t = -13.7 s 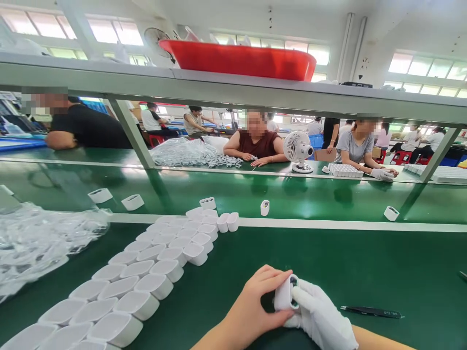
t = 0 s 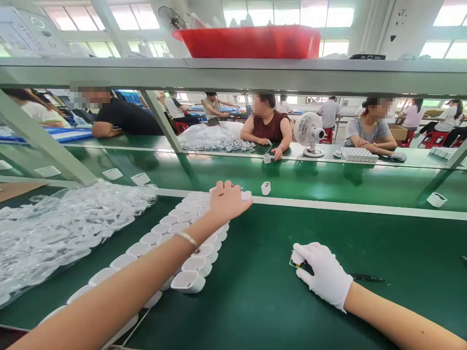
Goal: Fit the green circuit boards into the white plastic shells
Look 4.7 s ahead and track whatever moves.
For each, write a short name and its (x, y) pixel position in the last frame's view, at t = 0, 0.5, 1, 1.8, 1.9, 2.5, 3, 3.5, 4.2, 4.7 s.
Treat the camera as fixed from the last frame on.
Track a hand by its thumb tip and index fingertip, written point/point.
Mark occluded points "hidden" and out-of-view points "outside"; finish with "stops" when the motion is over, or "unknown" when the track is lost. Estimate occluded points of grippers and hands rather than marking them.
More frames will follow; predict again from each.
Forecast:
white plastic shell: (247, 197) (275, 224) (285, 248) (282, 245) (282, 245) (285, 245) (289, 239) (292, 239) (293, 243) (288, 252)
green circuit board with white cap: (298, 259) (310, 247) (298, 237) (286, 222) (287, 224) (291, 232) (290, 231) (294, 230) (300, 240) (296, 248)
left hand: (250, 203)/(240, 199) (270, 232)/(268, 234) (289, 267)/(292, 251) (287, 264)/(298, 248) (287, 264)/(298, 247) (288, 267)/(299, 246) (291, 271)/(300, 250) (298, 278)/(301, 254) (292, 269)/(298, 252) (292, 265)/(296, 256)
right hand: (304, 271)/(293, 257) (310, 260)/(301, 248) (304, 264)/(303, 240) (296, 266)/(291, 244) (294, 265)/(289, 248) (292, 269)/(288, 251) (288, 259)/(284, 254) (291, 265)/(288, 261) (291, 259)/(287, 251) (291, 266)/(284, 264)

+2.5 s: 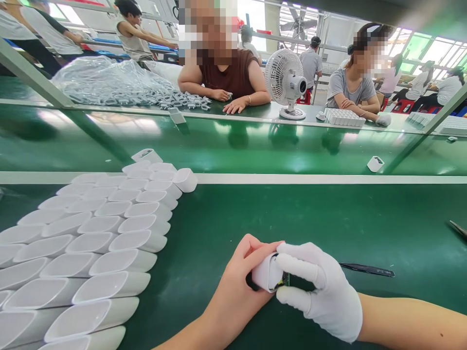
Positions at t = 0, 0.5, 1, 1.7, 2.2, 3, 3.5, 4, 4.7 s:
white plastic shell: (266, 272) (274, 273) (284, 276) (283, 273) (275, 295) (282, 303) (263, 280) (247, 260) (315, 159)
green circuit board with white cap: (282, 274) (280, 271) (291, 271) (296, 263) (292, 283) (297, 308) (268, 281) (243, 259) (316, 156)
left hand: (272, 274)/(288, 246) (278, 280)/(289, 252) (288, 290)/(292, 259) (278, 277)/(286, 253) (278, 268)/(283, 256) (292, 305)/(294, 257) unknown
right hand: (280, 290)/(272, 268) (274, 283)/(266, 266) (279, 293)/(274, 282) (278, 275)/(270, 255) (280, 293)/(266, 283) (285, 283)/(280, 262) unknown

